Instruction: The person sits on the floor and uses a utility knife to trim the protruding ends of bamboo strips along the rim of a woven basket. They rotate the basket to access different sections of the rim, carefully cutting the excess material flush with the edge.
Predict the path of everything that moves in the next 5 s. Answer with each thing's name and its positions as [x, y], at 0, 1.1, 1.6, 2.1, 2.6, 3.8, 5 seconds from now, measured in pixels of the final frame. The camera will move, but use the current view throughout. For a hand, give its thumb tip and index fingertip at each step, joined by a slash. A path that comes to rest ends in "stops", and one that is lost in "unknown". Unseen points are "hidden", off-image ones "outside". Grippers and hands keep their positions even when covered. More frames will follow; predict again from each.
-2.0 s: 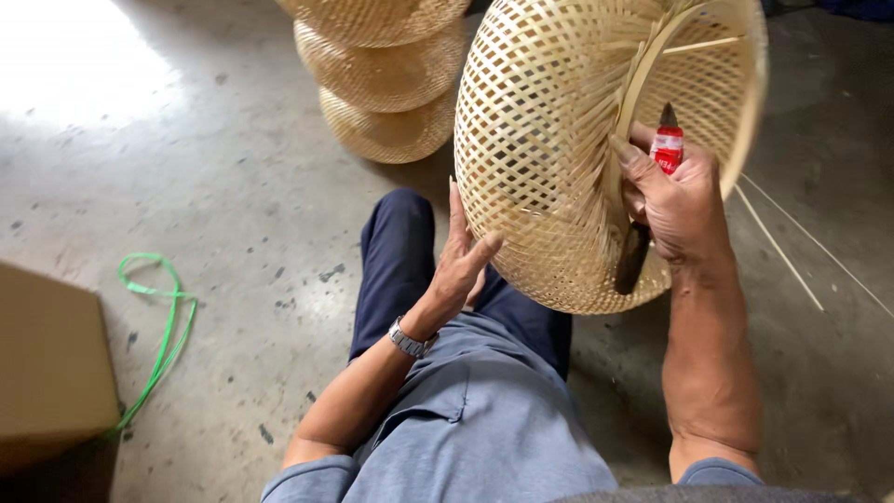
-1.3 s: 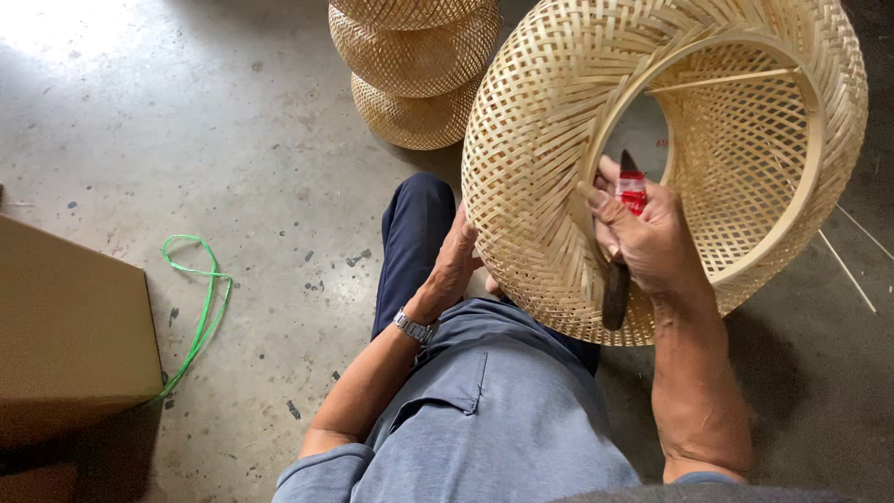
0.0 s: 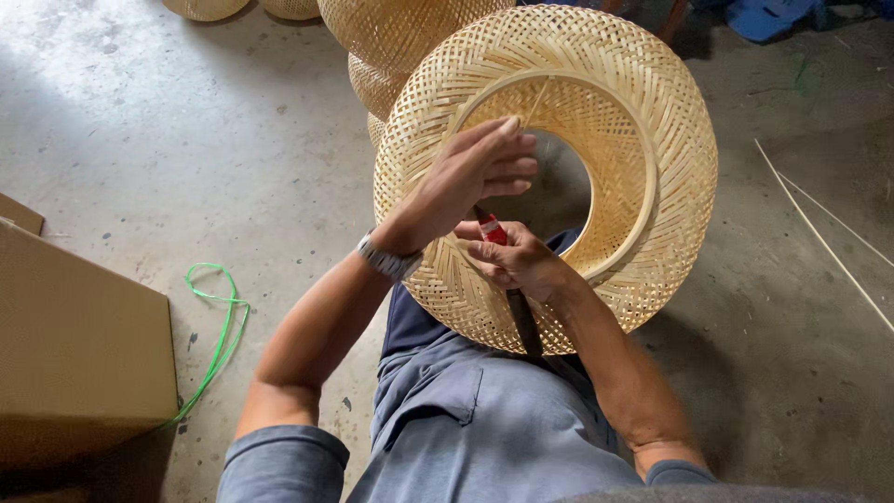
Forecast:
round woven bamboo basket: [545, 179] [466, 106] [514, 165] [515, 176] [499, 181] [525, 199] [489, 191]
wooden-handled knife with red wrap: [510, 279] [698, 295] [699, 308] [662, 369] [670, 373] [627, 322] [645, 291]
left hand: [504, 127]/[525, 125] [483, 25]/[523, 33] [499, 101]/[519, 97] [488, 125]/[498, 120] [486, 128]/[491, 122] [471, 148]/[491, 143] [489, 161]/[495, 149]
right hand: [472, 242]/[450, 229] [683, 254]/[647, 238] [722, 233]/[687, 227] [672, 311]/[648, 312] [672, 316]/[653, 312] [567, 276]/[579, 252] [599, 259]/[617, 207]

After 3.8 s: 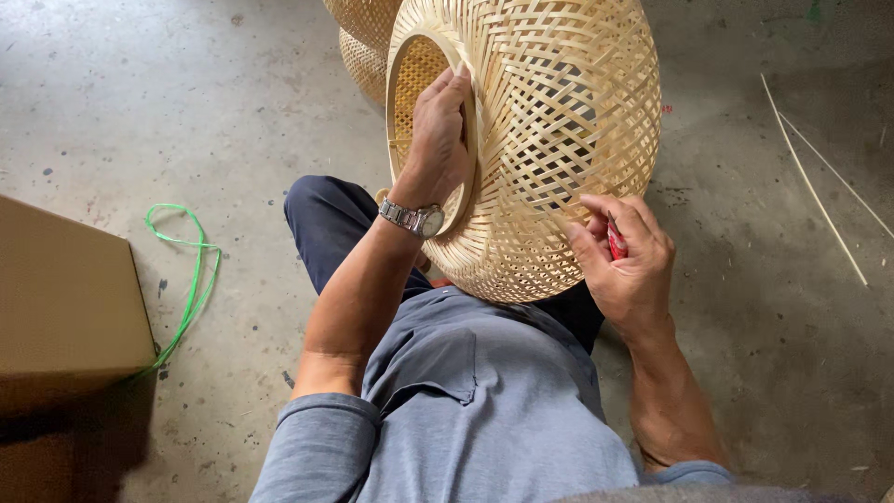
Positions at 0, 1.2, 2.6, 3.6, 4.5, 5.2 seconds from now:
round woven bamboo basket: [522, 133] [481, 123] [487, 125] [478, 128] [490, 119] [503, 122]
wooden-handled knife with red wrap: [629, 279] [654, 245] [669, 245] [660, 222] [700, 195] [591, 195]
left hand: [460, 67]/[485, 61] [482, 84]/[490, 68] [486, 104]/[492, 84] [508, 141]/[508, 113] [507, 164]/[506, 142] [559, 231]/[547, 225]
right hand: [566, 225]/[582, 199] [605, 208]/[632, 146] [618, 194]/[645, 147] [581, 200]/[608, 173] [624, 147]/[652, 112] [515, 157]/[530, 139]

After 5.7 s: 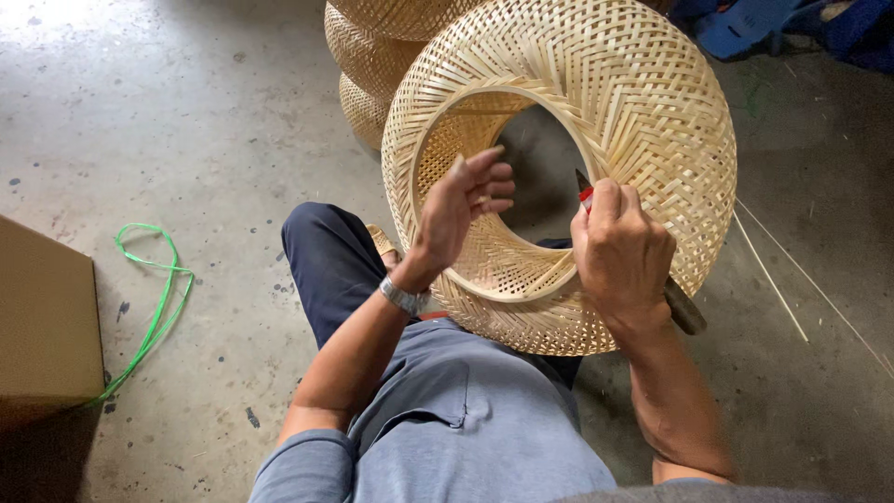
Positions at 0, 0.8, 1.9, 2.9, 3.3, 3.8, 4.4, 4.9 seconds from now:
round woven bamboo basket: [559, 170] [525, 149] [530, 175] [526, 170] [528, 170] [522, 169] [507, 171] [527, 168]
wooden-handled knife with red wrap: [637, 254] [687, 318] [762, 329] [769, 293] [766, 298] [756, 292] [752, 301] [721, 288]
left hand: [457, 160]/[498, 152] [560, 134]/[583, 130] [600, 243]/[599, 189] [604, 251]/[604, 201] [606, 253]/[606, 202] [604, 249]/[594, 193] [581, 234]/[575, 187] [577, 226]/[571, 180]
right hand: [591, 200]/[600, 201] [637, 270]/[665, 249] [684, 285]/[696, 238] [644, 255]/[670, 226] [636, 263]/[656, 232] [626, 263]/[649, 247] [621, 270]/[634, 234] [618, 259]/[628, 214]

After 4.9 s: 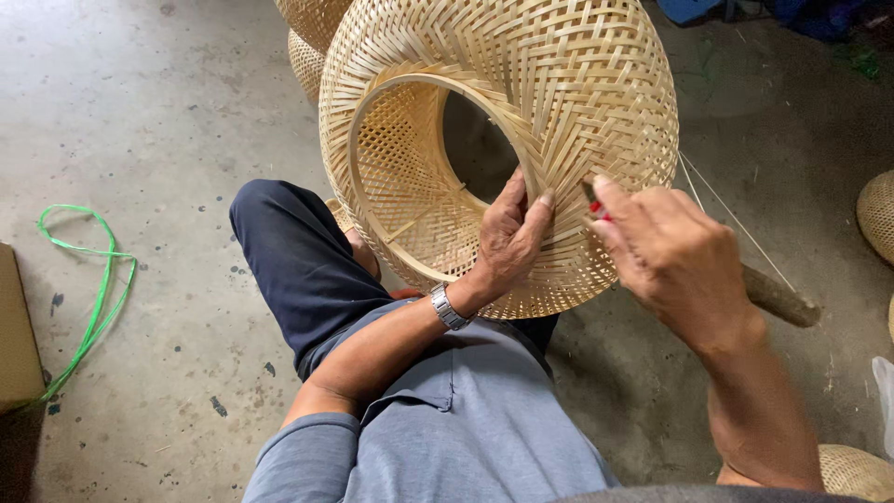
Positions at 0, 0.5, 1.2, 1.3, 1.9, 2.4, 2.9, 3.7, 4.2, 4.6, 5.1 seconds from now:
round woven bamboo basket: [499, 137] [478, 134] [480, 137] [479, 142] [486, 144] [493, 144] [487, 143] [470, 141] [471, 140] [477, 137] [495, 140]
wooden-handled knife with red wrap: [696, 254] [688, 252] [673, 281] [675, 285] [668, 288] [669, 296] [683, 296] [649, 270] [665, 274] [655, 276] [624, 259]
left hand: [551, 196]/[543, 148] [548, 217]/[543, 178] [541, 201]/[554, 178] [543, 209]/[552, 188] [555, 227]/[557, 206] [558, 233]/[560, 212] [559, 234]/[558, 213] [554, 222]/[559, 202] [547, 217]/[550, 203] [529, 188]/[539, 203] [541, 216]/[543, 202]
right hand: [594, 229]/[604, 182] [642, 207]/[676, 160] [623, 245]/[644, 196] [612, 253]/[630, 199] [579, 252]/[594, 219] [577, 265]/[585, 227] [583, 256]/[598, 223] [572, 233]/[569, 210] [572, 243]/[577, 218] [602, 236]/[612, 202] [573, 214]/[580, 183]

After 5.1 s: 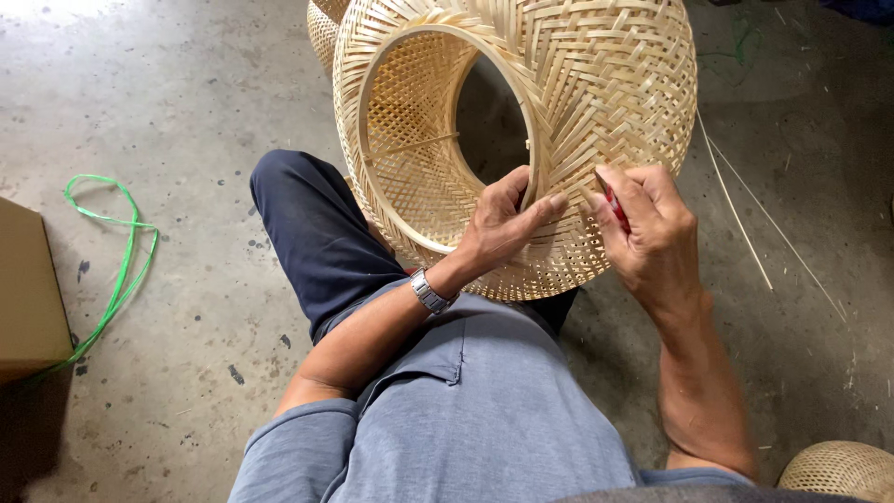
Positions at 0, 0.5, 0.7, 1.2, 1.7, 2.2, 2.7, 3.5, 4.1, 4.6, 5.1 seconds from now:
round woven bamboo basket: [514, 119] [523, 119] [523, 120] [512, 126] [528, 116] [576, 127] [620, 146] [513, 130] [519, 130] [519, 126] [514, 122]
wooden-handled knife with red wrap: [645, 249] [706, 159] [702, 164] [678, 185] [745, 194] [688, 200] [703, 241] [688, 270] [719, 285] [716, 272] [712, 274]
left hand: [559, 200]/[561, 185] [553, 207]/[567, 178] [547, 204]/[561, 181] [539, 203]/[546, 158] [515, 168]/[532, 176] [596, 224]/[604, 164] [550, 88]/[597, 96] [531, 91]/[562, 97] [573, 185]/[585, 143] [574, 189]/[584, 144] [583, 195]/[592, 154]
right hand: [593, 199]/[602, 166] [597, 171]/[594, 153] [598, 171]/[587, 153] [582, 187]/[568, 168] [702, 161]/[762, 84] [591, 155]/[631, 157] [620, 191]/[650, 185] [668, 234]/[683, 183] [628, 244]/[652, 190] [602, 223]/[614, 176] [596, 225]/[610, 181]

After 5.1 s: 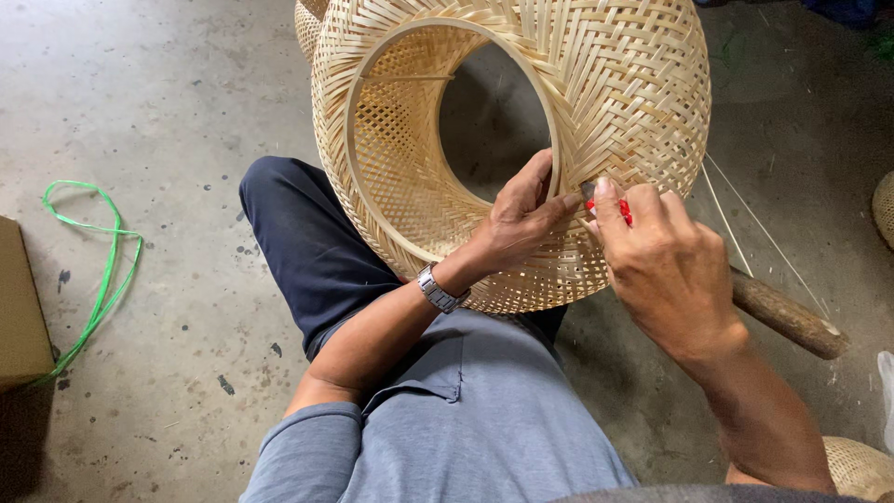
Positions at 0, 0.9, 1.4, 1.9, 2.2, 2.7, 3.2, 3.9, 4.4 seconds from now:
round woven bamboo basket: [511, 126] [500, 123] [491, 120] [491, 120] [493, 117] [516, 122] [506, 121] [488, 124] [487, 120]
wooden-handled knife with red wrap: [707, 274] [711, 253] [728, 227] [724, 241] [699, 254] [710, 244] [698, 238] [685, 231] [687, 234]
left hand: [579, 197]/[588, 158] [575, 192]/[580, 156] [571, 185]/[577, 150] [570, 186]/[577, 147] [567, 184]/[574, 149] [562, 179]/[574, 147] [562, 180]/[572, 147] [551, 177]/[561, 144] [538, 147]/[547, 162]
right hand: [593, 228]/[607, 184] [597, 210]/[591, 181] [596, 220]/[590, 178] [609, 211]/[589, 177] [588, 219]/[584, 178] [590, 206]/[591, 166] [597, 196]/[583, 162] [569, 210]/[564, 170] [612, 185]/[625, 138]

